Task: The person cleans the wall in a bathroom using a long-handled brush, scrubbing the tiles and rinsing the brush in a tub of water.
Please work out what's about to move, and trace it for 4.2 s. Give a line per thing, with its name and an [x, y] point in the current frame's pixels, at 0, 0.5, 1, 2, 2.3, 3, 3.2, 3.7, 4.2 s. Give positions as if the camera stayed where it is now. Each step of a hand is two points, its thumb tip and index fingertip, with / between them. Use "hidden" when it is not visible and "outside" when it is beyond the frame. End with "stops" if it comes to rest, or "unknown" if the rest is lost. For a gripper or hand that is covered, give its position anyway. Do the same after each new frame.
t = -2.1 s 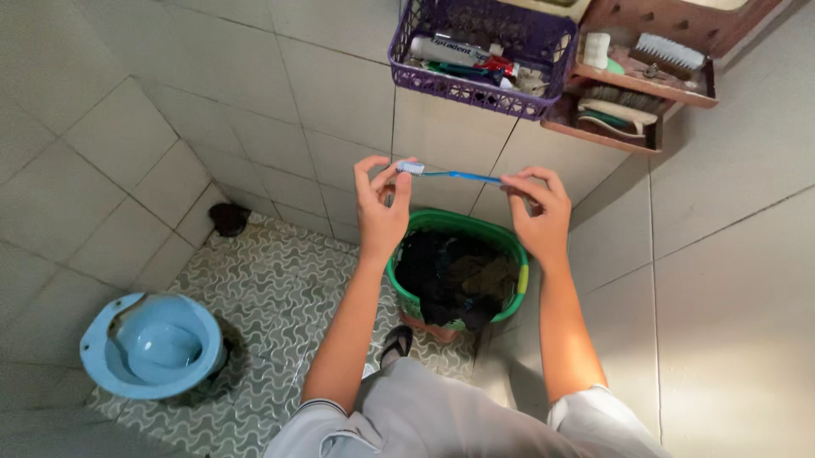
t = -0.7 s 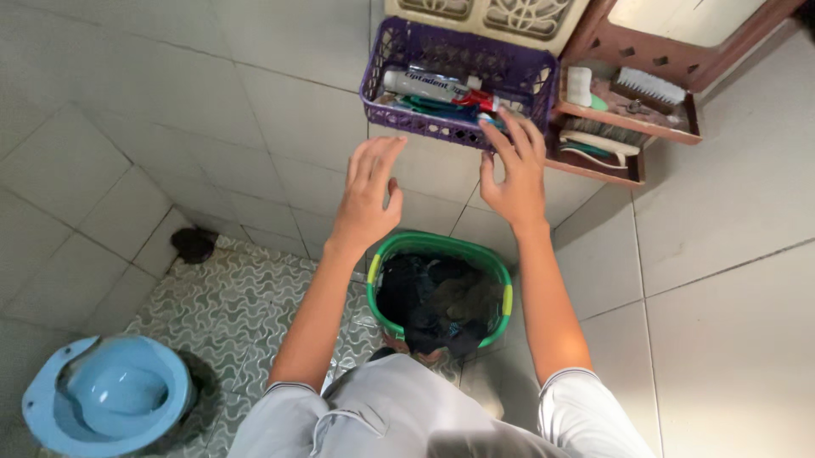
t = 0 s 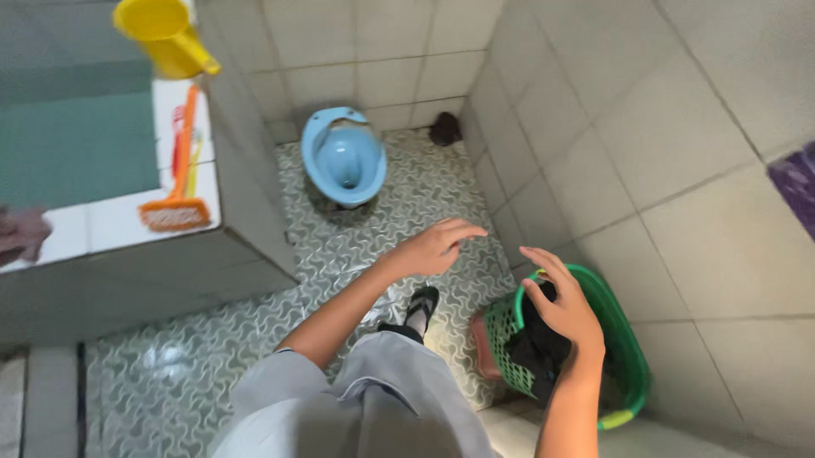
orange long-handled scrub brush: [182, 172] [182, 172] [182, 172] [182, 172] [193, 196] [137, 205] [142, 202] [175, 172] [197, 199]
left hand: [455, 248]/[485, 233] [265, 269]/[279, 256] [48, 255]/[52, 232] [1, 266]/outside [142, 270]/[140, 237] [49, 230]/[54, 212] [49, 217]/[80, 210] [225, 176]/[210, 163] [207, 166]/[208, 179]
right hand: [525, 283]/[522, 250] [345, 297]/[331, 275] [153, 255]/[119, 239] [119, 206]/[84, 205] [185, 229]/[168, 224] [169, 200]/[138, 196] [188, 195]/[159, 187] [237, 166]/[213, 160] [242, 191]/[226, 175]

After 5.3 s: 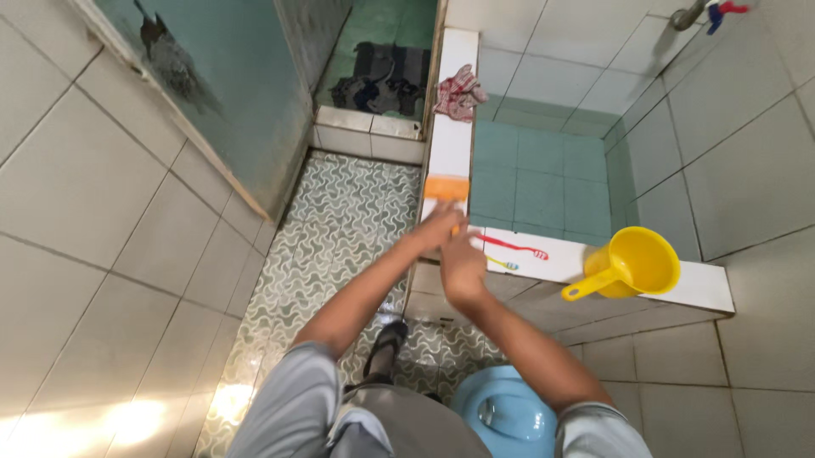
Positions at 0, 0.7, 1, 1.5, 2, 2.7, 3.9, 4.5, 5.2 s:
orange long-handled scrub brush: [448, 206] [456, 162] [448, 162] [450, 143] [448, 138] [462, 174] [437, 169] [442, 161] [445, 141]
left hand: [464, 234]/[463, 230] [482, 188]/[466, 194] [474, 192]/[462, 199] [475, 173]/[463, 175] [465, 173]/[461, 168] [478, 211]/[472, 208] [456, 207]/[447, 208] [465, 199]/[453, 199] [465, 182]/[454, 182]
right hand: [457, 249]/[470, 226] [478, 205]/[482, 191] [472, 216]/[475, 191] [464, 194]/[469, 184] [455, 192]/[467, 170] [476, 234]/[482, 212] [443, 233]/[456, 212] [459, 224]/[467, 203] [452, 192]/[457, 184]

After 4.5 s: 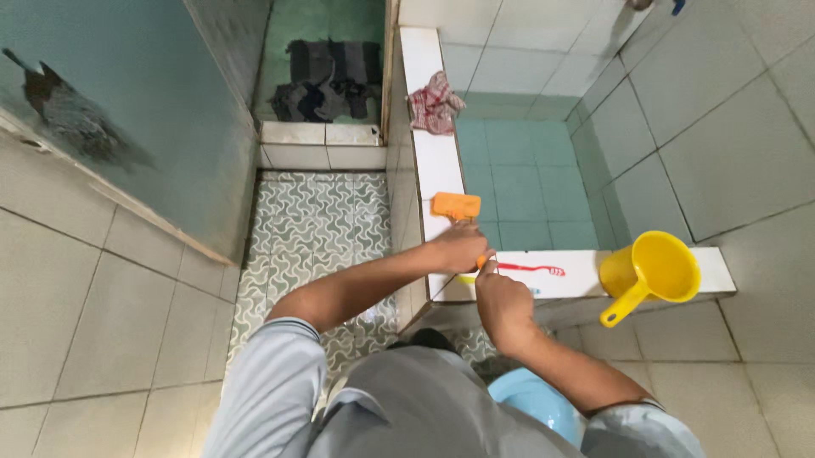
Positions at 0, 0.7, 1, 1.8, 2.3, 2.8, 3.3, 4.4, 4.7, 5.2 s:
orange long-handled scrub brush: [463, 220] [461, 197] [457, 228] [451, 192] [473, 213] [486, 260] [490, 262] [442, 224] [439, 215] [446, 218]
left hand: [489, 252]/[474, 251] [485, 233]/[472, 233] [481, 259]/[472, 260] [476, 225]/[467, 221] [502, 242]/[497, 242] [507, 284]/[494, 284] [513, 286]/[499, 283] [464, 247]/[457, 247] [458, 248]/[465, 244] [471, 248]/[468, 247]
right hand: [495, 289]/[498, 263] [479, 252]/[482, 242] [482, 296]/[488, 270] [470, 249]/[477, 228] [495, 274]/[503, 264] [524, 322]/[520, 308] [515, 316]/[523, 290] [453, 278]/[463, 254] [466, 275]/[466, 256] [476, 280]/[476, 262]

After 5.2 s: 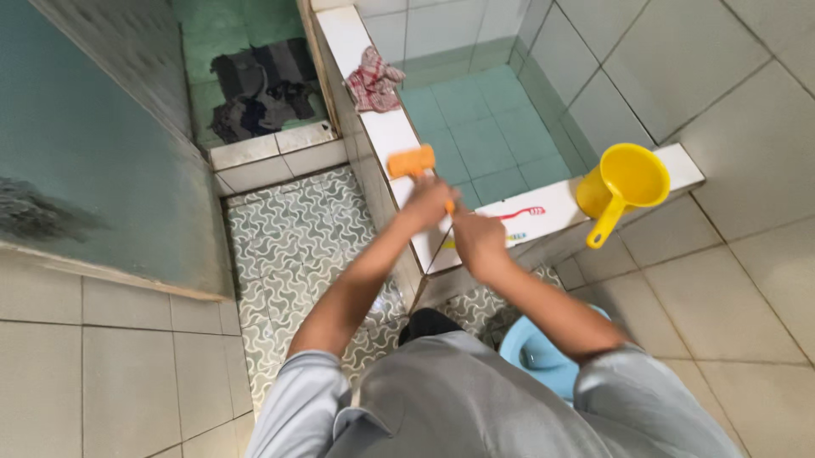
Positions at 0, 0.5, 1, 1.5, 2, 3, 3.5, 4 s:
orange long-handled scrub brush: [420, 178] [416, 167] [418, 188] [399, 339] outside [18, 449] outside outside
left hand: [454, 200]/[450, 200] [448, 192]/[439, 195] [448, 211]/[444, 205] [439, 319]/[428, 319] outside [34, 440]/[64, 446] [12, 314]/[38, 331] outside/[2, 246]
right hand: [468, 227]/[462, 210] [452, 217]/[452, 202] [453, 236]/[451, 212] [468, 365]/[456, 349] outside [143, 436]/[170, 449] [122, 334]/[152, 342] [102, 245]/[139, 251]

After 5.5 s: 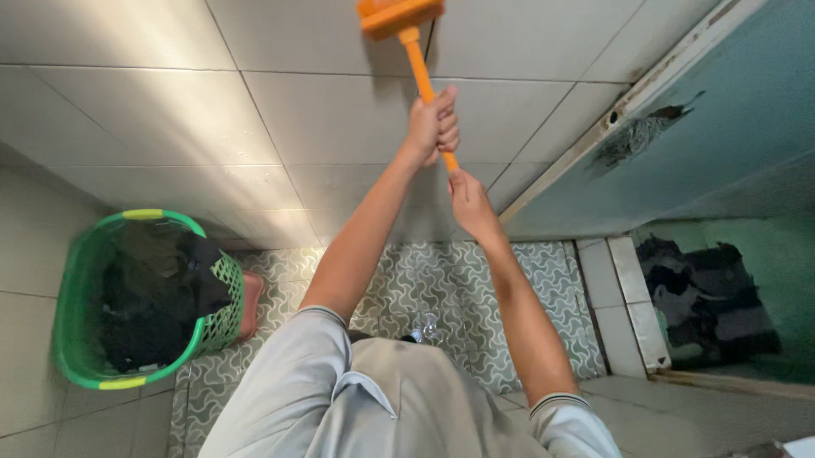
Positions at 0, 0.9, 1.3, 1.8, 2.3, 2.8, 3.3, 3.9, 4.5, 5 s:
orange long-handled scrub brush: [423, 79] [448, 31] [522, 116] [454, 77] [291, 113] [414, 76] [438, 156] [410, 200] outside outside
left hand: [450, 87]/[437, 116] [474, 15]/[470, 47] [532, 128]/[531, 136] [480, 79]/[475, 102] [289, 94]/[296, 115] [436, 59]/[440, 86] [451, 166]/[434, 176] [422, 180]/[414, 196] outside outside
right hand: [458, 170]/[454, 191] [517, 99]/[524, 114] [520, 185]/[506, 202] [504, 160]/[502, 167] [358, 146]/[371, 137] [481, 137]/[486, 147] [409, 226]/[392, 241] [392, 270]/[406, 268] outside outside

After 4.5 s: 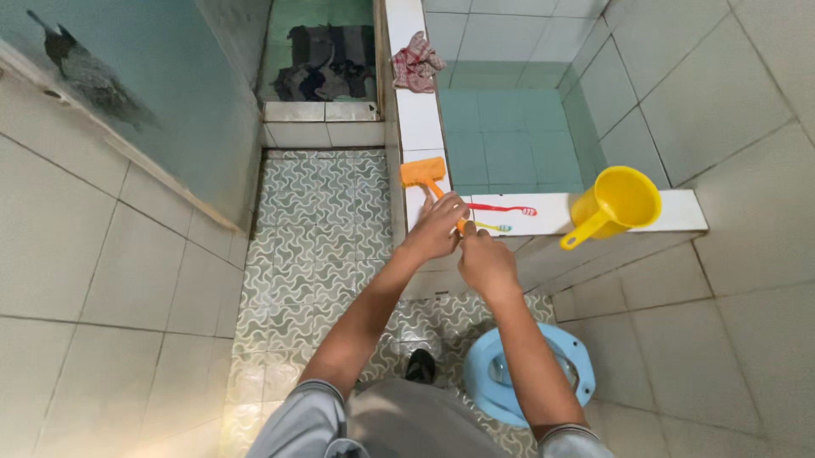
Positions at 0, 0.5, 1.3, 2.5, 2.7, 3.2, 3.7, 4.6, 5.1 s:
orange long-handled scrub brush: [438, 193] [425, 153] [402, 120] [398, 110] [399, 135] [402, 134] [402, 122] [399, 141] [399, 137]
left hand: [456, 233]/[466, 210] [446, 187]/[440, 188] [411, 162]/[411, 164] [408, 157]/[407, 159] [407, 175]/[409, 180] [407, 172]/[409, 178] [415, 162]/[415, 164] [407, 183]/[415, 183] [410, 181]/[419, 183]
right hand: [465, 250]/[469, 230] [448, 204]/[451, 193] [423, 171]/[428, 160] [407, 164]/[413, 154] [408, 183]/[416, 168] [410, 182]/[411, 182] [409, 174]/[419, 155] [408, 192]/[410, 188] [416, 189]/[420, 181]

